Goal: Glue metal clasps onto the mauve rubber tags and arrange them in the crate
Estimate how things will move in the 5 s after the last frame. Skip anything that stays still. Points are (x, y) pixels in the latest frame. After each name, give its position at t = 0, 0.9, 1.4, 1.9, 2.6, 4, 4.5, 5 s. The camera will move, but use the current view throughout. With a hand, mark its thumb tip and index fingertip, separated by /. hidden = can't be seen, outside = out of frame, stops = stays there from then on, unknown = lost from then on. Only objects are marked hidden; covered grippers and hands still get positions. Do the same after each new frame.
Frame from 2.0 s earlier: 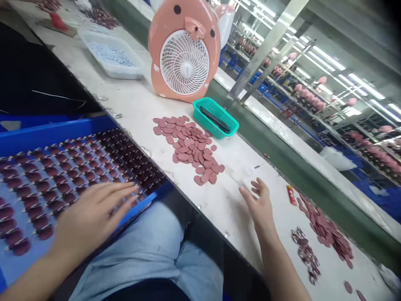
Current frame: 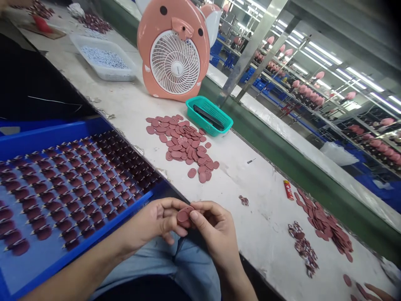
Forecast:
translucent plastic glue bottle: (237, 171) (237, 168) (242, 224) (241, 270) (227, 265) hidden (237, 227) (231, 186)
mauve oval rubber tag: (184, 216) (163, 213) (157, 221) (167, 234) (167, 236) (167, 234) (165, 229) hidden
left hand: (185, 221)/(190, 212) (166, 209)/(171, 207) (157, 217)/(169, 209) (165, 239)/(173, 222) (168, 242)/(175, 225) (169, 239)/(176, 224) (170, 228)/(170, 218) unknown
right hand: (191, 210)/(191, 206) (229, 167)/(232, 166) (239, 219)/(231, 206) (242, 291)/(227, 244) (227, 280)/(217, 245) unknown

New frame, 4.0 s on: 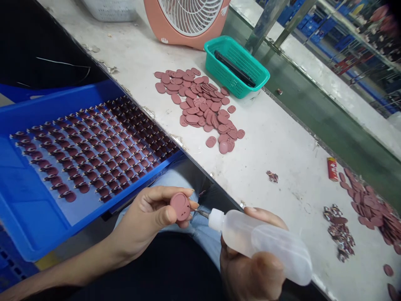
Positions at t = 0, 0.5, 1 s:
translucent plastic glue bottle: hidden (271, 207) (256, 158)
left hand: (181, 212)/(190, 195) (182, 200)/(184, 187) unknown

